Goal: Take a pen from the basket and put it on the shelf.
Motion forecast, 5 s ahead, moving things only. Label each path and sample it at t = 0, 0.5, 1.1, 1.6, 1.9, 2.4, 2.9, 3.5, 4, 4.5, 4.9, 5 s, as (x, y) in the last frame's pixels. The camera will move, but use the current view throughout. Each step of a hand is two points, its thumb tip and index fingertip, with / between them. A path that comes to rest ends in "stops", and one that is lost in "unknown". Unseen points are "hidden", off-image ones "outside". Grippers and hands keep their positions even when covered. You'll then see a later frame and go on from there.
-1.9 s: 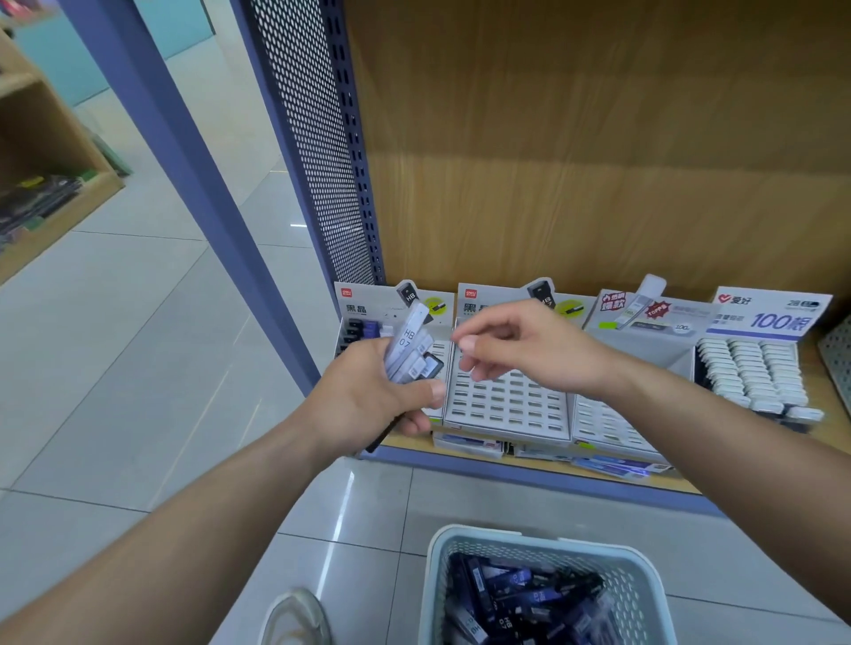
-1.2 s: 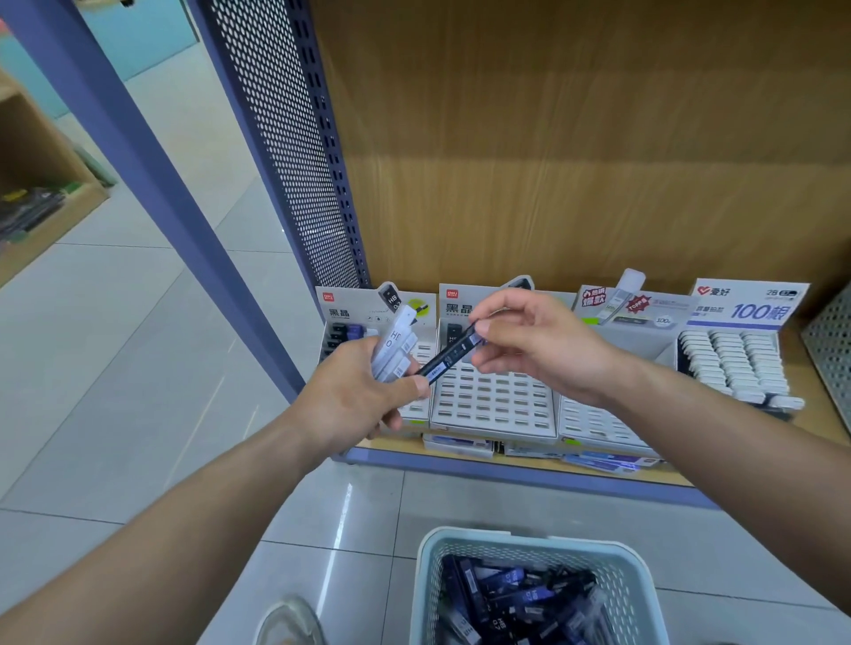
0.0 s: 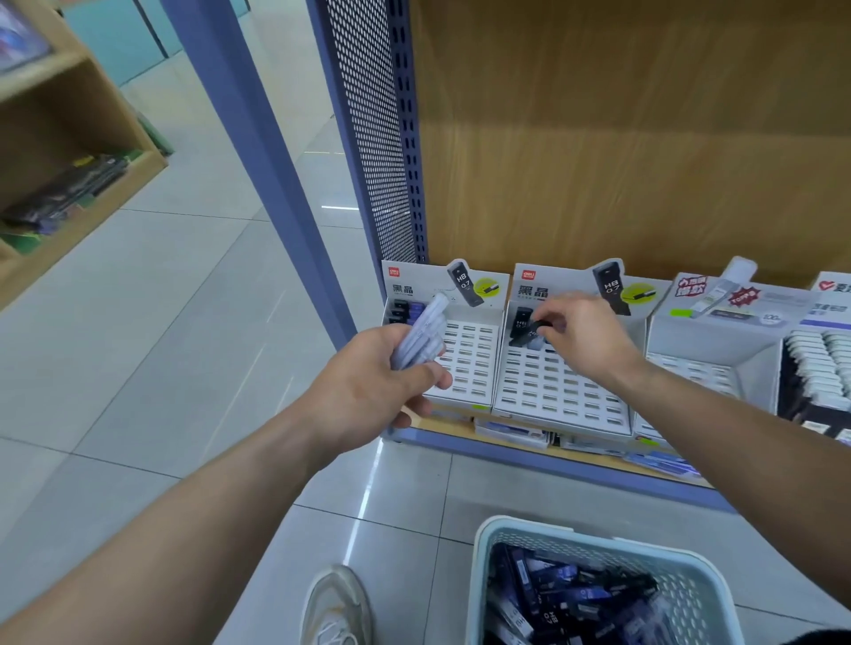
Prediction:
translucent white pencil lead case: (424, 346) (425, 340) (490, 339) (542, 287) (531, 316) (542, 340) (548, 335) (540, 339) (538, 345) (544, 346) stops
translucent white pencil lead case: (419, 331) (420, 325) (479, 323) (463, 320) (470, 319) (470, 325) (432, 330) (430, 339) (435, 341) (480, 354) (523, 325) (540, 308)
translucent white pencil lead case: (424, 339) (424, 333) (484, 332) (475, 348) (474, 338) (468, 339) (435, 344) (431, 351) (436, 353) (475, 365) (460, 361) (458, 362)
left hand: (443, 369)/(447, 358) (445, 362)/(447, 350) (510, 353)/(523, 346) (483, 342)/(492, 354) (507, 333)/(498, 348) (492, 347)/(489, 344) (442, 348)/(449, 336) (439, 364)/(442, 360) (444, 364)/(447, 363) (489, 373)/(496, 373) (476, 371)/(473, 358) (471, 378)/(468, 363)
right hand: (545, 327)/(535, 318) (533, 322)/(521, 315) (503, 321)/(508, 325) (571, 256)/(570, 245) (559, 283)/(557, 278) (568, 325)/(556, 295) (567, 328)/(559, 324) (556, 325)/(553, 324) (550, 329)/(536, 321) (496, 328)/(492, 340) (558, 299)/(570, 294) (571, 299)/(581, 295)

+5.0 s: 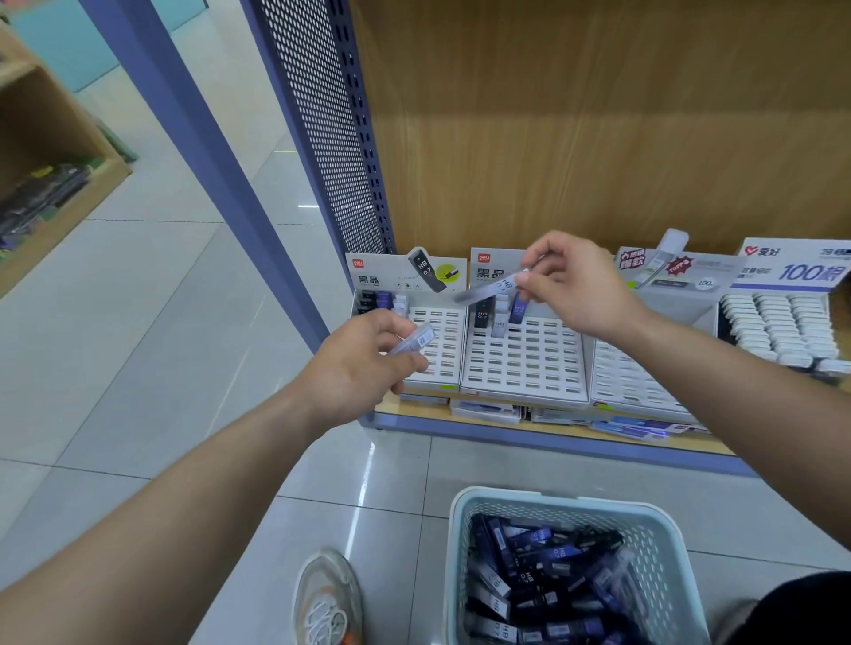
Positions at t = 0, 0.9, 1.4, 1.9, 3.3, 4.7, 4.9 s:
translucent white pencil lead case: (491, 287) (500, 327) stops
translucent white pencil lead case: (412, 342) (403, 345) (420, 336) (448, 328) (499, 338) (492, 337) (492, 337)
left hand: (425, 355)/(422, 342) (409, 356)/(413, 346) (425, 351)/(433, 337) (449, 359)/(451, 333) (419, 373)/(416, 348) (591, 590)/(556, 534) (595, 586)/(557, 533)
right hand: (518, 277)/(526, 273) (514, 316)/(509, 316) (450, 297)/(453, 317) (479, 315)/(475, 294) (501, 325)/(492, 321) (655, 587)/(661, 575) (662, 590)/(662, 574)

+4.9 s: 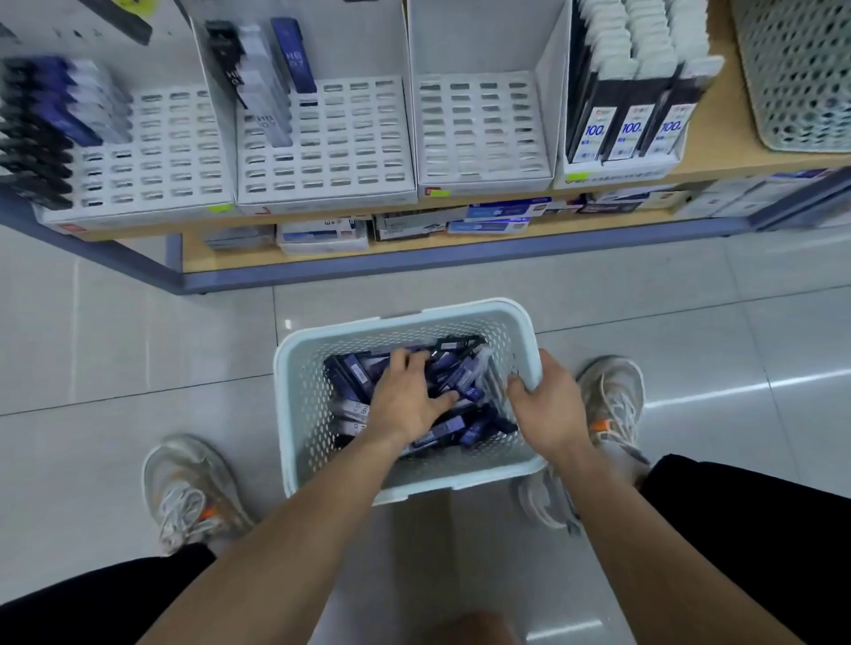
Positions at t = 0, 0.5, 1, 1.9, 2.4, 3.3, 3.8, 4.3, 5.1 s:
black pencil lead case: hidden hidden hidden hidden hidden hidden hidden (446, 357) (601, 251)
translucent white pencil lead case: hidden hidden hidden hidden hidden hidden hidden (446, 373) (283, 352)
translucent white pencil lead case: hidden hidden hidden hidden hidden hidden hidden (437, 369) (225, 341)
blue pencil lead case: hidden hidden hidden hidden hidden hidden hidden (420, 371) (166, 345)
bunch of blue pencil lead cases: hidden hidden hidden hidden hidden hidden hidden (411, 372) (128, 363)
left hand: (458, 390)/(422, 352) (460, 397)/(431, 356) (457, 396)/(435, 356) (449, 396)/(425, 358) (452, 393)/(434, 359) (469, 409)/(445, 363) (458, 397)/(432, 354) (459, 410)/(441, 380) (311, 424)/(207, 449)
right hand: (514, 376)/(516, 362) (515, 377)/(517, 365) (515, 376)/(519, 372) (516, 376)/(519, 371) (516, 375)/(518, 368) (516, 375)/(518, 371) (516, 374)/(518, 371) (509, 342)/(515, 325) (673, 115)/(653, 178)

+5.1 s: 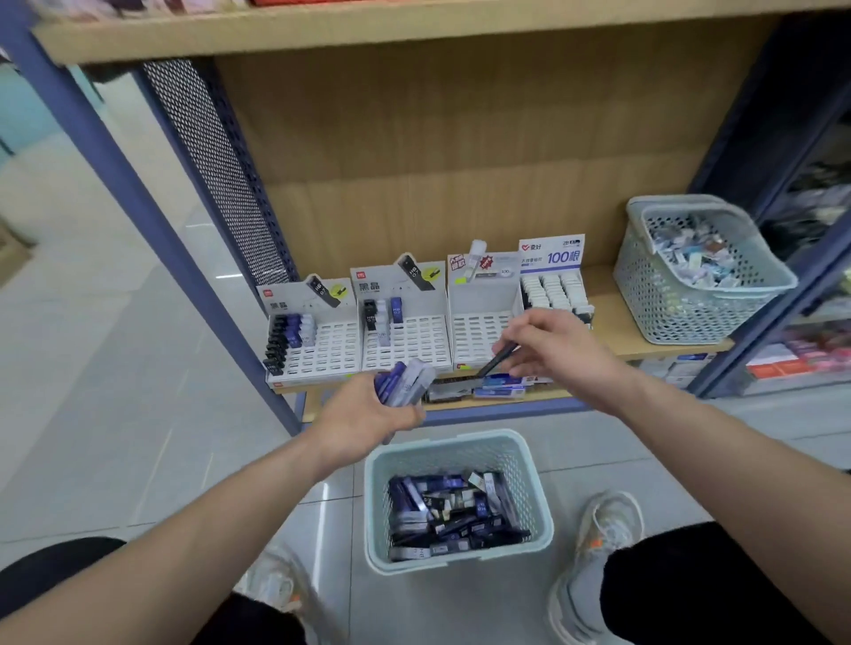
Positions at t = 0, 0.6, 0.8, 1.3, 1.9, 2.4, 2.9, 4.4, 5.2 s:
black pencil lead case: (497, 359) (428, 332) (368, 330) (323, 315) (322, 318) (318, 319) hidden (319, 316) (319, 316)
translucent white pencil lead case: (419, 386) (358, 364) (317, 366) (237, 392) (242, 361) (240, 363) (266, 330) (347, 333) (311, 340)
translucent white pencil lead case: (406, 382) (343, 360) (300, 361) (218, 389) (220, 356) (219, 359) (242, 327) (271, 360) (233, 360)
blue pencil lead case: (392, 382) (331, 359) (286, 362) (203, 388) (204, 360) (203, 362) (228, 331) (260, 360) (220, 363)
bunch of blue pencil lead cases: (383, 386) (322, 362) (278, 365) (194, 390) (195, 360) (194, 363) (219, 335) (250, 362) (209, 365)
left hand: (422, 412)/(397, 411) (363, 376)/(337, 382) (319, 377)/(307, 377) (230, 400)/(206, 403) (234, 367)/(216, 368) (236, 369)/(215, 370) (271, 336)/(253, 339) (286, 373)/(273, 370) (246, 372)/(230, 372)
right hand: (505, 331)/(503, 342) (433, 326)/(439, 310) (384, 317)/(380, 309) (328, 311)/(321, 307) (330, 314)/(323, 310) (323, 311)/(316, 308) (281, 305)/(270, 315) (344, 317)/(341, 309) (308, 330)/(305, 329)

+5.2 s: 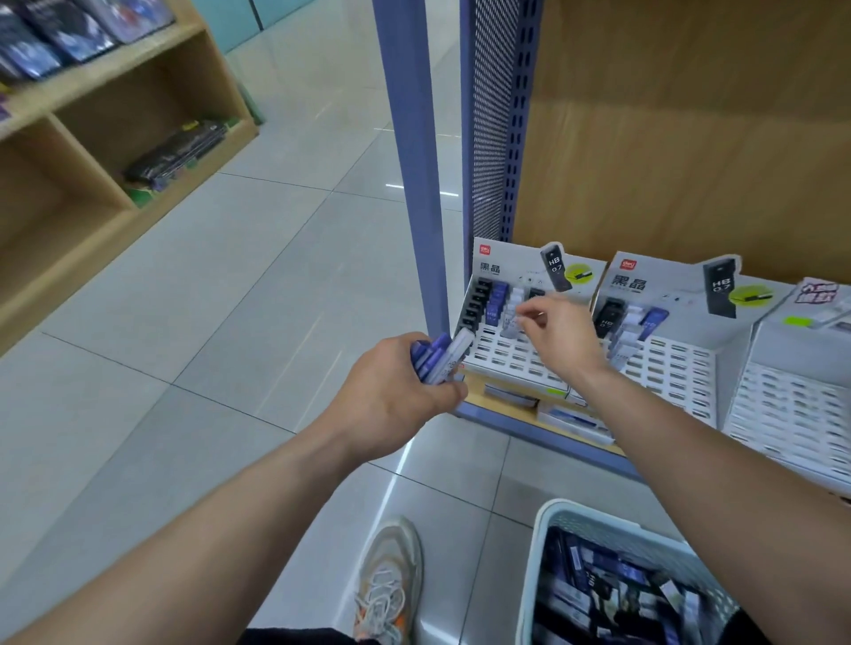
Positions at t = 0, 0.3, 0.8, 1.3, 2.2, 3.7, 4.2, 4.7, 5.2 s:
translucent white pencil lead case: (451, 356) (456, 350) (464, 352) (562, 365) (555, 329) (635, 369) stops
black pencil lead case: hidden hidden hidden hidden (481, 363) (568, 364) (585, 362) (658, 380) (642, 363)
blue pencil lead case: (435, 356) (440, 349) (447, 351) (508, 363) (471, 358) (560, 358) (576, 357) (634, 372) (609, 360)
bunch of blue pencil lead cases: (422, 354) (427, 347) (435, 350) (494, 364) (455, 358) (543, 358) (559, 356) (612, 371) (592, 361)
left hand: (465, 381)/(445, 375) (473, 378)/(454, 364) (483, 383)/(459, 370) (563, 397)/(532, 389) (488, 377)/(483, 378) (584, 381)/(584, 373) (604, 380)/(604, 376) (676, 402)/(661, 398) (632, 390)/(619, 392)
right hand: (522, 316)/(517, 312) (518, 322)/(508, 318) (482, 312)/(472, 322) (583, 320)/(589, 325) (568, 304)/(562, 298) (642, 354)/(639, 351) (626, 340)/(615, 339) (686, 366)/(705, 371) (670, 350)/(666, 324)

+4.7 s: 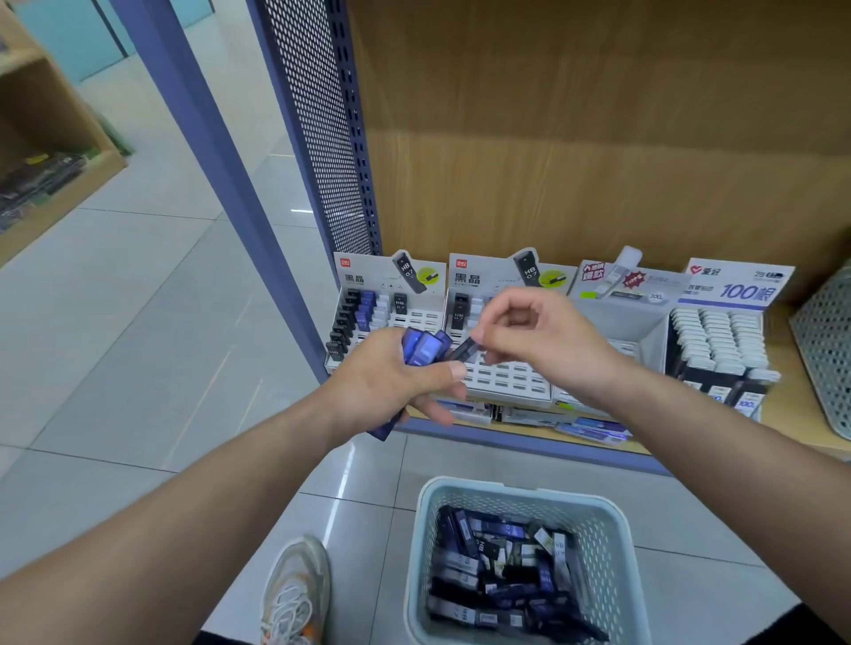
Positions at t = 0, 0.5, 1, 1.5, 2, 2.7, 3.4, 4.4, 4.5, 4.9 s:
black pencil lead case: (460, 351) (458, 341) (406, 300) (404, 307) (398, 312) hidden hidden (398, 304) stops
blue pencil lead case: (435, 347) (424, 342) (335, 349) (323, 342) (323, 346) (367, 345) (433, 327) (506, 317) (499, 316) (491, 318)
bunch of blue pencil lead cases: (419, 348) (411, 344) (322, 354) (303, 346) (301, 349) (339, 340) (385, 328) (388, 351) (386, 346) (397, 340)
left hand: (464, 365)/(460, 365) (443, 363)/(436, 367) (354, 365)/(348, 358) (338, 353)/(327, 352) (335, 359)/(327, 358) (382, 355)/(377, 355) (429, 355)/(400, 339) (406, 359)/(411, 374) (405, 350)/(412, 362) (414, 343)/(423, 340)
right hand: (470, 336)/(479, 337) (470, 327)/(465, 306) (420, 292)/(413, 284) (416, 302)/(407, 294) (407, 305)/(394, 300) (364, 326)/(366, 338) (462, 319)/(451, 305) (516, 312)/(513, 303) (510, 311)/(506, 305) (503, 315)/(496, 310)

